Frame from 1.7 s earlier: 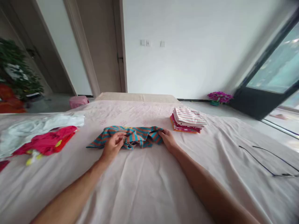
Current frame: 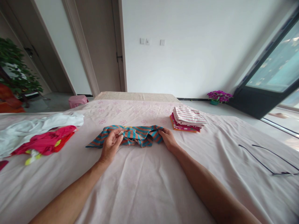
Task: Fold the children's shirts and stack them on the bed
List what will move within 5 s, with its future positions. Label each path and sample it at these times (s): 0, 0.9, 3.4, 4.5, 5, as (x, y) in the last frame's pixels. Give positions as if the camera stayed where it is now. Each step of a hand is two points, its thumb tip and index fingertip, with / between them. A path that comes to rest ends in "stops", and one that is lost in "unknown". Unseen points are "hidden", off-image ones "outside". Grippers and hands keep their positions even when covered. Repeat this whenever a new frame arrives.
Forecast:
teal and orange striped shirt: (132, 134) (131, 134) (133, 135) (130, 97) (128, 131)
left hand: (123, 136)/(122, 130) (115, 134)/(116, 133) unknown
right hand: (158, 131)/(156, 131) (158, 130)/(156, 132) (160, 127)/(161, 129) (173, 96)/(169, 96) (169, 148)/(163, 149)

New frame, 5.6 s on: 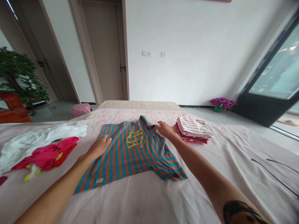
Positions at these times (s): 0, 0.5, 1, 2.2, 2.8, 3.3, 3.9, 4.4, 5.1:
left hand: (111, 139)/(110, 136) (114, 140)/(109, 136) (113, 141)/(109, 136) (112, 141)/(109, 137) (116, 153)/(115, 143) (119, 164)/(120, 151) (120, 168)/(123, 154) (120, 171)/(127, 159) (121, 174)/(127, 159)
right hand: (156, 126)/(157, 125) (159, 125)/(157, 125) (161, 128)/(163, 127) (159, 145)/(158, 137) (172, 159)/(173, 150) unknown

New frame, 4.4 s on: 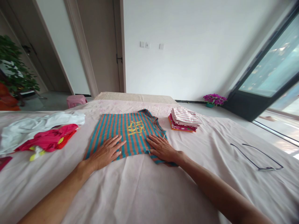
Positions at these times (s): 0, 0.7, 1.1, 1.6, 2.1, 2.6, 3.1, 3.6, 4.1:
left hand: (120, 152)/(126, 142) (120, 154)/(125, 143) (121, 153)/(125, 143) (121, 154)/(125, 143) (120, 151)/(125, 142) (119, 142)/(123, 137) stops
right hand: (151, 150)/(147, 139) (169, 138)/(167, 136) (167, 137)/(166, 136) (167, 135)/(166, 134) (162, 134)/(162, 131) (150, 112)/(149, 109) (145, 109)/(145, 110) (148, 120)/(144, 118) (149, 108)/(148, 105)

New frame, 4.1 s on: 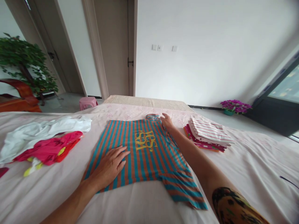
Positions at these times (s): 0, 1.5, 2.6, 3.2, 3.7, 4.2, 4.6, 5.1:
teal and orange striped shirt: (138, 149) (138, 149) (136, 151) (137, 152) (139, 159) (138, 148) (136, 139) (137, 140)
left hand: (124, 160)/(130, 153) (124, 161)/(130, 153) (126, 164)/(130, 165) (112, 167)/(116, 153) (81, 199)/(89, 189) unknown
right hand: (161, 117)/(160, 113) (171, 127)/(172, 127) (156, 148)/(158, 138) (172, 164)/(169, 150) (211, 221)/(195, 207) (187, 141)/(185, 144) (174, 130)/(173, 129) (182, 148)/(178, 140)

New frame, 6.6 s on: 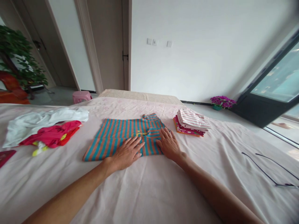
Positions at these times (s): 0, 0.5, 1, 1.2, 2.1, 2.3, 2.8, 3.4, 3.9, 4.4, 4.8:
left hand: (141, 155)/(145, 144) (119, 152)/(124, 140) (109, 146)/(110, 136) (109, 146)/(109, 136) (118, 138)/(118, 134) (140, 130)/(139, 128) (149, 126)/(149, 126) (152, 147)/(156, 139) (125, 143)/(127, 133) (113, 139)/(113, 130) (105, 122)/(105, 118)
right hand: (157, 141)/(157, 131) (161, 143)/(159, 135) (176, 134)/(173, 138) (173, 139)/(176, 147) (173, 144)/(172, 140) (171, 141)/(171, 140) (170, 142)/(170, 139) (173, 141)/(173, 139) (160, 147)/(158, 137) (148, 138)/(146, 130) (158, 121)/(158, 120)

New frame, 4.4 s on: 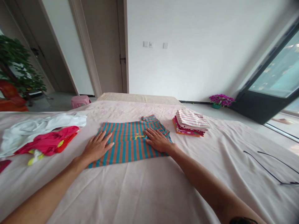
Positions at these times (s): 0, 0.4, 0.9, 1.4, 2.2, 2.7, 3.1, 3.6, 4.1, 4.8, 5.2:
teal and orange striped shirt: (130, 141) (129, 141) (129, 142) (131, 146) (130, 148) (132, 148) (131, 149) (131, 147) (130, 146) (130, 147) (130, 142)
left hand: (112, 144)/(111, 134) (102, 126)/(103, 122) (108, 125)/(107, 123) (95, 147)/(99, 146) (89, 153)/(91, 150) (89, 154)/(92, 152) (90, 150)/(92, 147) (92, 142)/(92, 139) (94, 140)/(92, 138) (94, 139)/(91, 138) (95, 128)/(92, 126)
right hand: (147, 140)/(145, 133) (157, 122)/(156, 122) (155, 120)/(155, 121) (166, 138)/(161, 131) (172, 146)/(169, 145) (176, 149)/(171, 147) (169, 144)/(166, 133) (169, 130)/(165, 124) (164, 131)/(162, 128) (170, 127)/(165, 126) (164, 121)/(161, 119)

